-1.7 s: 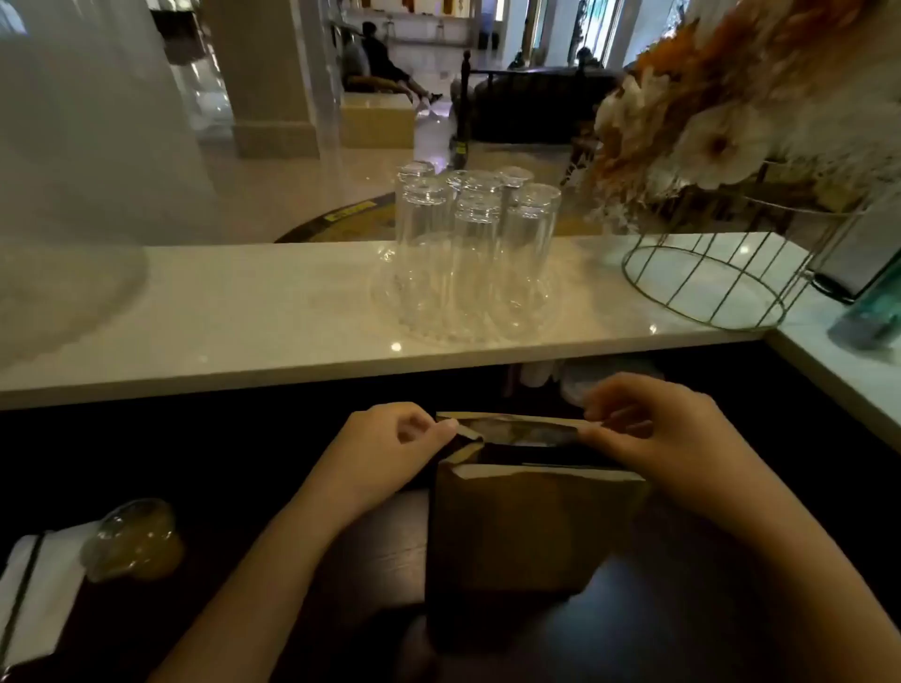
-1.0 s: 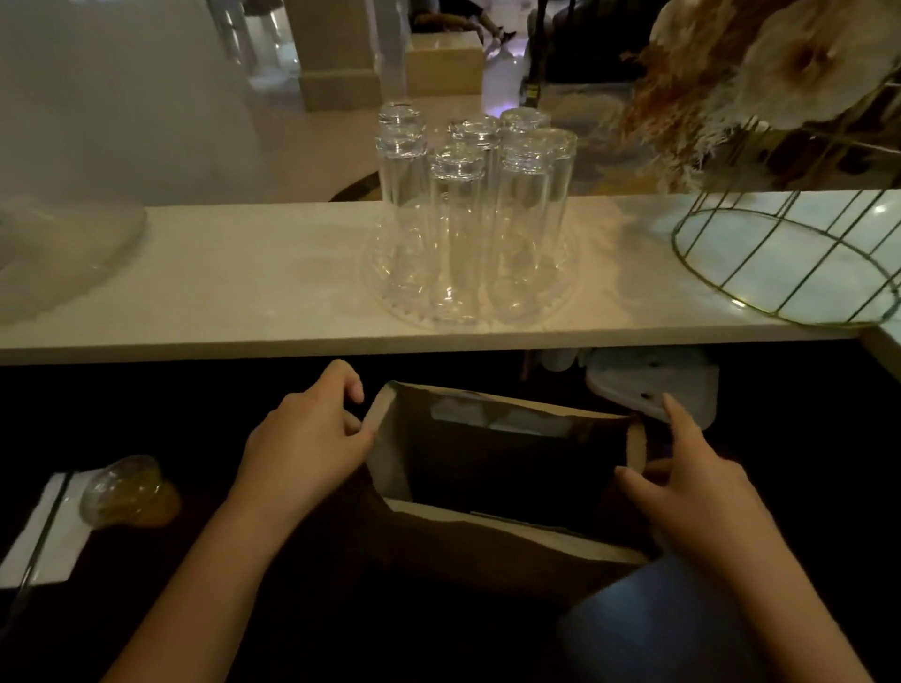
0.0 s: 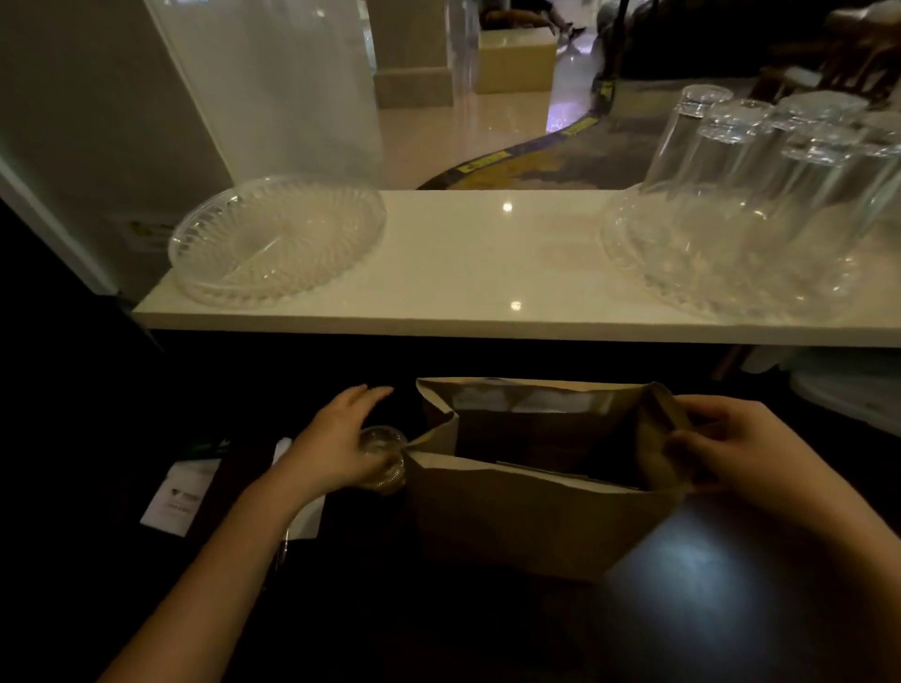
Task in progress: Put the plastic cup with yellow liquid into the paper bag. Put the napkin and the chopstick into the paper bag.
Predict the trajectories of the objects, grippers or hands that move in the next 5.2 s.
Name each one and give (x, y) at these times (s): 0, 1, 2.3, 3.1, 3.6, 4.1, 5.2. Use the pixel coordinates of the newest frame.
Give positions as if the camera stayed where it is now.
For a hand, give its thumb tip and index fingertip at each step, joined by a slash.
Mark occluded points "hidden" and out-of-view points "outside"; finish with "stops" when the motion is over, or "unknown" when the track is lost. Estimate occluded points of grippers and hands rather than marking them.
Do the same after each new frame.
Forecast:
brown paper bag: (538, 482) (525, 477) (546, 471) (522, 473) (454, 476) (438, 473) (458, 482)
plastic cup with yellow liquid: (380, 460) (514, 326) hidden hidden hidden hidden hidden
white napkin and dark chopstick: (300, 507) (300, 507) (300, 507) (300, 507) (298, 489) (306, 497) (492, 402)
left hand: (396, 454)/(392, 383) (529, 358)/(566, 226) (519, 482)/(512, 471) (299, 349)/(320, 346) (294, 478)/(276, 488) (300, 507)/(286, 514) (462, 434)/(447, 428)
right hand: (670, 441)/(645, 417) (650, 430)/(622, 409) (671, 455)/(637, 409) (642, 444)/(619, 417) (572, 434)/(539, 409) (555, 432)/(521, 407) (567, 430)/(531, 404)

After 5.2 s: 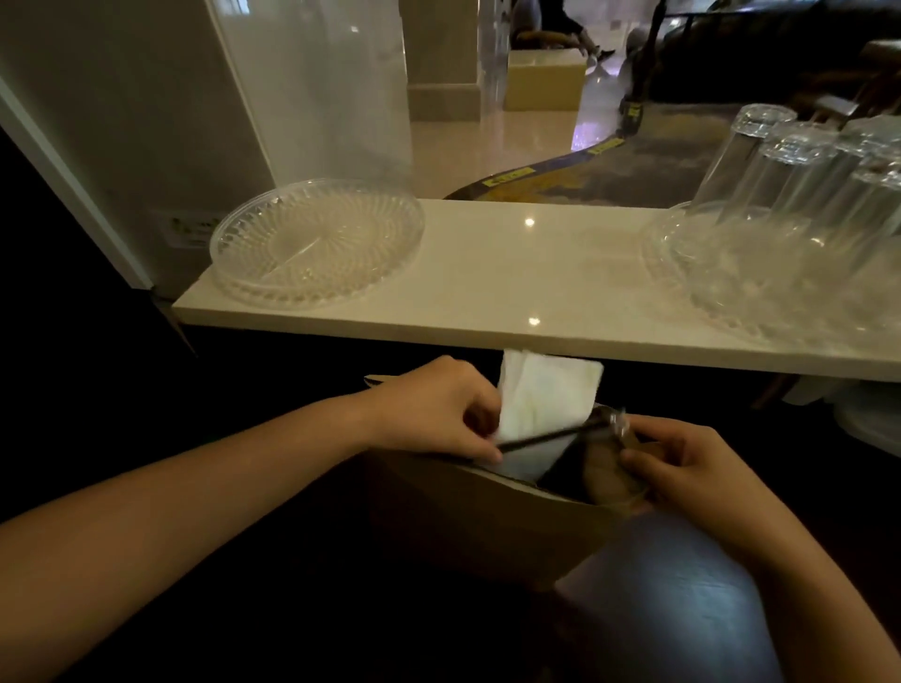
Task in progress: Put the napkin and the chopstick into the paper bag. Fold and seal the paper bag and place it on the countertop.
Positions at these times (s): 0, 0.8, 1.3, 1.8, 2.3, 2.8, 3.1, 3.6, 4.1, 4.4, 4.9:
brown paper bag: (500, 500) (494, 484) (484, 483) (473, 497) (473, 488) (473, 485) (476, 485) (470, 490) (469, 505) (470, 502) (487, 501)
white napkin and dark chopstick: (542, 418) (514, 464) (498, 462) hidden hidden hidden hidden hidden hidden hidden hidden
left hand: (507, 450)/(491, 442) (480, 451)/(486, 442) (362, 506)/(353, 433) (399, 499)/(394, 470) (430, 505)/(408, 436) (402, 415)/(410, 396) (396, 390)/(429, 381) (399, 410)/(418, 406) (557, 426)/(561, 417) (523, 429)/(527, 423) (408, 421)/(419, 413)
right hand: (617, 453)/(582, 423) (613, 444)/(587, 408) (633, 430)/(603, 406) (558, 527)/(550, 514) (521, 518)/(547, 444) (562, 427)/(553, 421) (580, 415)/(552, 399) (566, 428)/(558, 419) (549, 436)/(551, 439) (568, 450)/(570, 454) (585, 439)/(584, 439)

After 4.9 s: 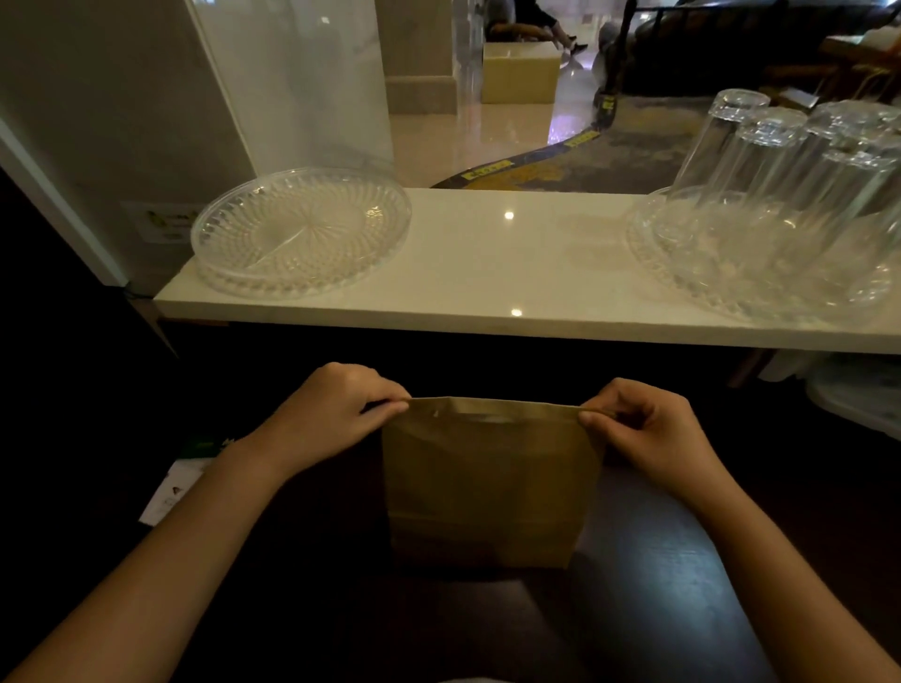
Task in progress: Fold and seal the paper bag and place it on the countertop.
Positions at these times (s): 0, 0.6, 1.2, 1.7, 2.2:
brown paper bag: (487, 482) (490, 486) (505, 403) (553, 134) (551, 117)
left hand: (406, 407)/(416, 399) (412, 526)/(393, 447) (419, 449)/(407, 365) (438, 199)/(427, 105) (460, 176)/(441, 97)
right hand: (580, 418)/(580, 417) (562, 521)/(560, 462) (595, 447)/(600, 394) (668, 177)/(695, 99) (638, 159)/(646, 107)

